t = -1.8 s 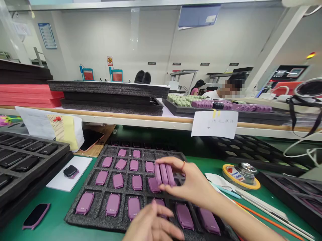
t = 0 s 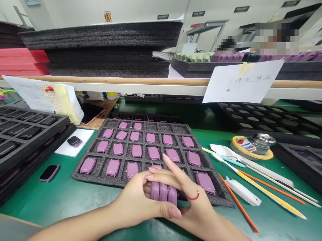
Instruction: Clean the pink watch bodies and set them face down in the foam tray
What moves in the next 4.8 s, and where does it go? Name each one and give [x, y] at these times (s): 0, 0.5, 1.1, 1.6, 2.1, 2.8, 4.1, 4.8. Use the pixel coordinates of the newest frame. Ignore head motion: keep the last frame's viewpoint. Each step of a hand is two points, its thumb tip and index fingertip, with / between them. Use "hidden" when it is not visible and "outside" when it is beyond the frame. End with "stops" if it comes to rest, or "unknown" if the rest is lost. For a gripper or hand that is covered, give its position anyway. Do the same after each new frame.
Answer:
pink watch body: [172, 195] [172, 197] [179, 192] [178, 193] [179, 196] [173, 196] [169, 192] [165, 190]
pink watch body: [164, 193] [162, 195] [170, 189] [169, 189] [170, 192] [164, 194] [160, 190] [152, 192]
pink watch body: [155, 191] [154, 196] [161, 187] [160, 188] [160, 187] [156, 192] [153, 187] [146, 194]
left hand: [189, 221]/[178, 192] [178, 210]/[178, 185] [188, 230]/[165, 161] [185, 219]/[176, 185] [176, 196]/[174, 182] [182, 214]/[174, 186] [184, 213]/[170, 171] [158, 166]/[173, 181]
right hand: [154, 208]/[165, 157] [192, 181]/[168, 148] [156, 202]/[162, 159] [158, 201]/[174, 151] [160, 196]/[173, 152] [157, 210]/[167, 166] [156, 201]/[164, 158] [192, 174]/[190, 182]

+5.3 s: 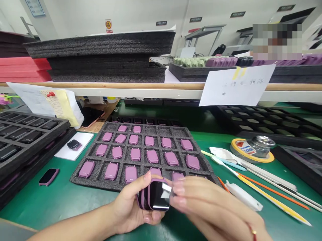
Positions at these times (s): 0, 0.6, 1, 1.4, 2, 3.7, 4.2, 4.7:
pink watch body: [160, 195] [161, 199] [167, 182] [181, 167] [178, 168] stops
pink watch body: [147, 197] [147, 184] [146, 185] [152, 187] [155, 194] [156, 192] [154, 193] [158, 195]
pink watch body: [141, 199] [140, 185] [138, 184] [141, 193] [143, 199] stops
left hand: [152, 169]/[172, 187] [158, 177]/[161, 188] [156, 175]/[157, 179] [150, 165]/[161, 179] [151, 166]/[160, 193] [151, 166]/[166, 186] [151, 168]/[158, 186] [154, 166]/[162, 185]
right hand: [188, 203]/[176, 200] [154, 208]/[156, 177] [167, 186]/[166, 165] [181, 169]/[179, 155] [152, 209]/[158, 198] [186, 176]/[188, 158] unknown

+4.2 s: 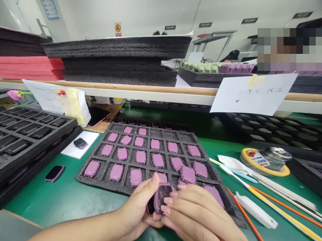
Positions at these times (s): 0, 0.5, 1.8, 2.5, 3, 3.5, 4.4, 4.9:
pink watch body: [164, 199] [167, 201] [192, 171] [192, 171] [192, 171] [192, 171] [189, 175] hidden
pink watch body: [151, 205] [153, 203] [169, 204] [168, 202] [166, 200] [166, 202] [179, 172] [164, 127]
clear protective film: hidden hidden [190, 188] [185, 180] hidden hidden hidden hidden
left hand: [161, 172]/[166, 192] [164, 171]/[170, 191] [166, 173]/[177, 199] [165, 171]/[177, 198] [167, 173]/[170, 193] [161, 167]/[171, 195] [175, 184]/[174, 211] [193, 232]/[183, 218]

